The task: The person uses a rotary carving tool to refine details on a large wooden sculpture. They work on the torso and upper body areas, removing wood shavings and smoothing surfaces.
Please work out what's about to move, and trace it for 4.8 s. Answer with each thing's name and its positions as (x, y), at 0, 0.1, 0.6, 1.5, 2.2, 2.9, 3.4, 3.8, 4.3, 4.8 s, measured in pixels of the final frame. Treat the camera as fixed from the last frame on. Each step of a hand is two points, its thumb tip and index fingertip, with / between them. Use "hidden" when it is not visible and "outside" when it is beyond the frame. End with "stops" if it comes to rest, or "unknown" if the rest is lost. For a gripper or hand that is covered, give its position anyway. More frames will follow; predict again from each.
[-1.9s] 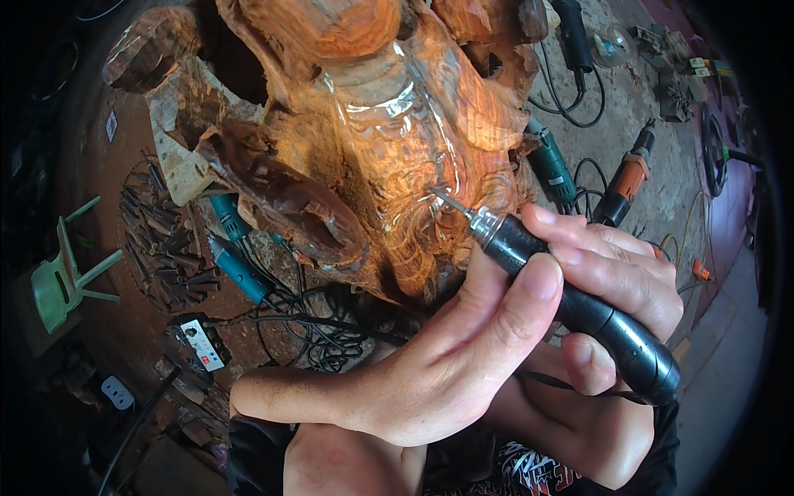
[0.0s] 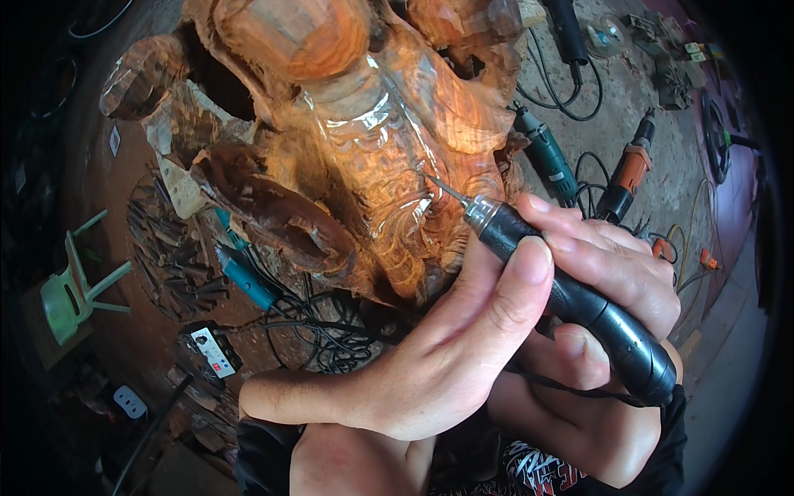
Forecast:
black rotary carving tool: (566, 294) (560, 292) (561, 280) (555, 281) (560, 287) (569, 288) (561, 286) (560, 289) (562, 282) (578, 281)
left hand: (526, 248)/(555, 209) (527, 249)/(558, 207) (516, 213)/(555, 196) (509, 225)/(553, 198) (522, 252)/(556, 206) (526, 238)/(567, 206) (519, 243)/(547, 205) (521, 242)/(542, 214) (527, 241)/(555, 206) (546, 262)/(565, 194)
right hand: (566, 364)/(557, 237) (563, 361)/(560, 241) (561, 344)/(552, 223) (557, 353)/(552, 232) (560, 358)/(552, 237) (585, 354)/(569, 241) (562, 354)/(548, 230) (567, 360)/(544, 234) (570, 354)/(555, 233) (584, 339)/(570, 229)

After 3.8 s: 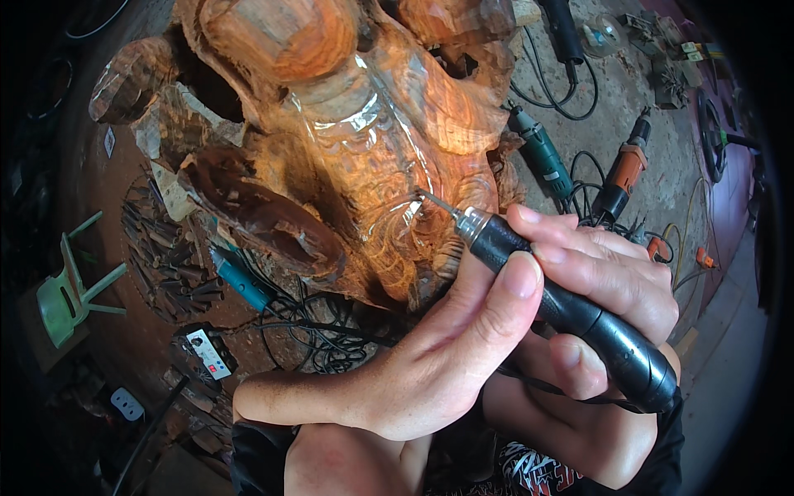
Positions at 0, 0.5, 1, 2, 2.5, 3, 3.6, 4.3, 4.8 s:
black rotary carving tool: (560, 305) (562, 298) (578, 298) (567, 296) (569, 301) (571, 299) (567, 296) (565, 293) (565, 301)
left hand: (521, 258)/(541, 224) (527, 257)/(555, 217) (546, 278)/(566, 206) (530, 256)/(536, 212) (532, 256)/(540, 214) (530, 260)/(545, 217) (521, 246)/(554, 209) unknown
right hand: (564, 378)/(544, 249) (568, 372)/(556, 249) (582, 358)/(572, 244) (567, 351)/(553, 241) (573, 354)/(564, 247) (573, 351)/(557, 249) (570, 365)/(565, 238) (563, 364)/(561, 237) (566, 364)/(552, 246)

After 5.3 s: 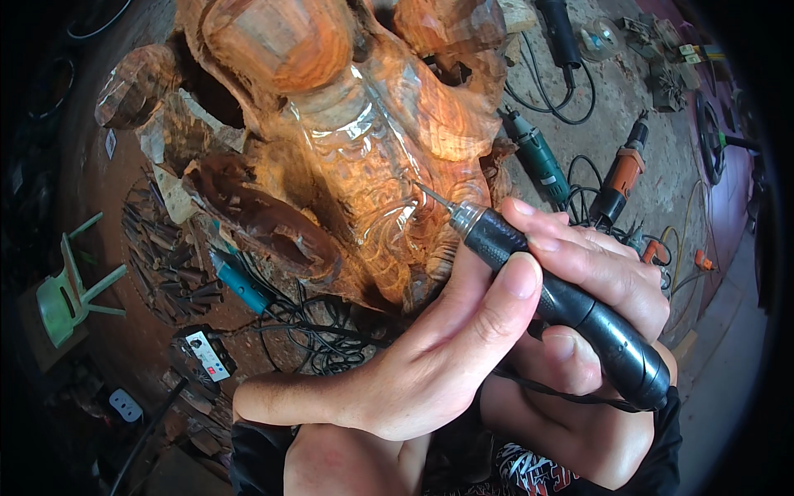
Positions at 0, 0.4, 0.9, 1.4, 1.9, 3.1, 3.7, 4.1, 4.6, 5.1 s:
black rotary carving tool: (556, 298) (554, 295) (560, 292) (543, 353) (503, 358) (437, 382) stops
left hand: (513, 260)/(536, 219) (512, 254)/(538, 217) (519, 257)/(541, 206) (516, 337)/(557, 242) (473, 330)/(521, 260) (410, 335)/(465, 298) (423, 365)/(480, 308) (439, 357)/(481, 301) (435, 358)/(478, 300) (427, 356)/(476, 301)
right hand: (562, 352)/(547, 245) (559, 353)/(546, 244) (560, 348)/(551, 235) (533, 424)/(535, 306) (487, 432)/(487, 306) (412, 387)/(427, 330) (414, 382)/(435, 332) (415, 385)/(451, 320) (416, 377)/(442, 319) (413, 380)/(432, 318)

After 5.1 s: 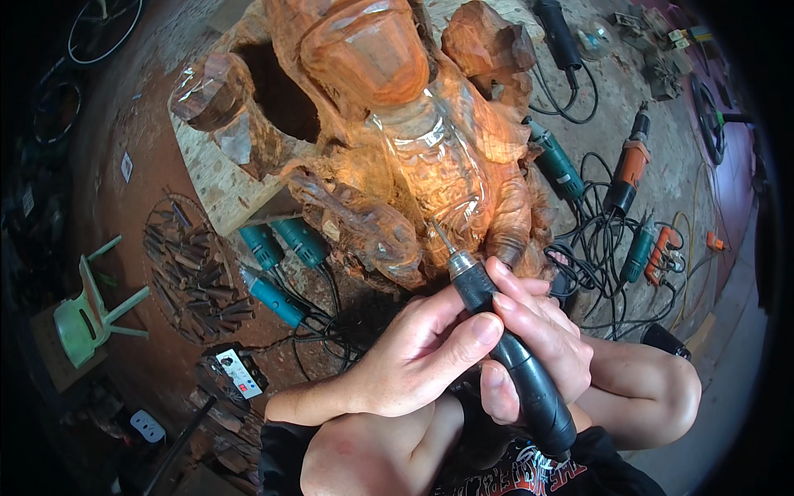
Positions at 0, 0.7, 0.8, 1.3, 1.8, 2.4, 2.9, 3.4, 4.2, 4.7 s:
right hand: (484, 352)/(501, 291) (484, 350)/(497, 291) (484, 350)/(497, 290) (482, 348)/(497, 290) (484, 351)/(498, 293) (486, 352)/(504, 295) (487, 350)/(505, 288) (489, 350)/(504, 291) (490, 352)/(507, 291) (494, 356)/(523, 289)

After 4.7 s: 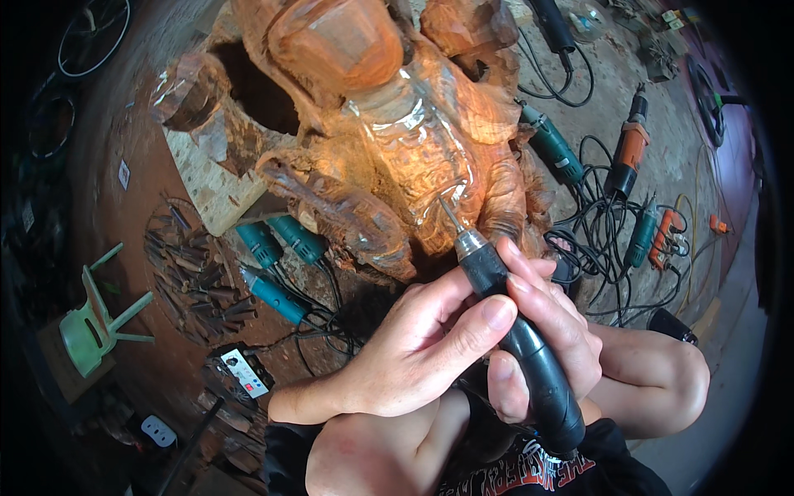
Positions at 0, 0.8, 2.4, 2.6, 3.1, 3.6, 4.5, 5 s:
black rotary carving tool: (517, 335) (566, 304) (566, 307) (566, 310) (567, 300) stops
left hand: (510, 318)/(534, 263) (539, 286)/(555, 248) (542, 281)/(560, 253) (542, 286)/(561, 257) (540, 279)/(557, 253) (542, 274)/(558, 251) (541, 280)/(553, 251) (544, 276)/(550, 242)
right hand: (490, 349)/(516, 277) (548, 325)/(553, 248) (547, 332)/(551, 251) (554, 351)/(550, 254) (558, 344)/(552, 243) stops

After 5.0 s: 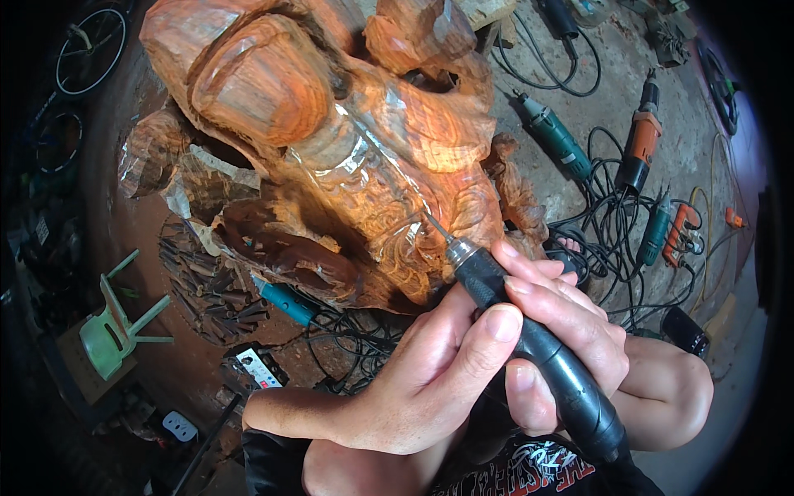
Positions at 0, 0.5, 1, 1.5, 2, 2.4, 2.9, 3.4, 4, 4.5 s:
black rotary carving tool: (532, 339) (534, 343) (530, 342) (533, 339) (532, 342) (530, 344) (532, 342) (510, 374) (457, 380) (457, 387)
left hand: (509, 315)/(530, 269) (509, 316)/(535, 264) (507, 321)/(534, 270) (509, 315)/(536, 265) (507, 319)/(536, 271) (506, 323)/(534, 270) (511, 323)/(541, 274) (503, 352)/(535, 298) (402, 314)/(499, 299) unknown
right hand: (509, 389)/(519, 276) (504, 364)/(516, 283) (500, 365)/(512, 284) (508, 377)/(519, 279) (503, 367)/(516, 285) (499, 370)/(511, 289) (506, 378)/(519, 285) (483, 410)/(501, 323) (439, 375)/(432, 327) (440, 378)/(440, 326)

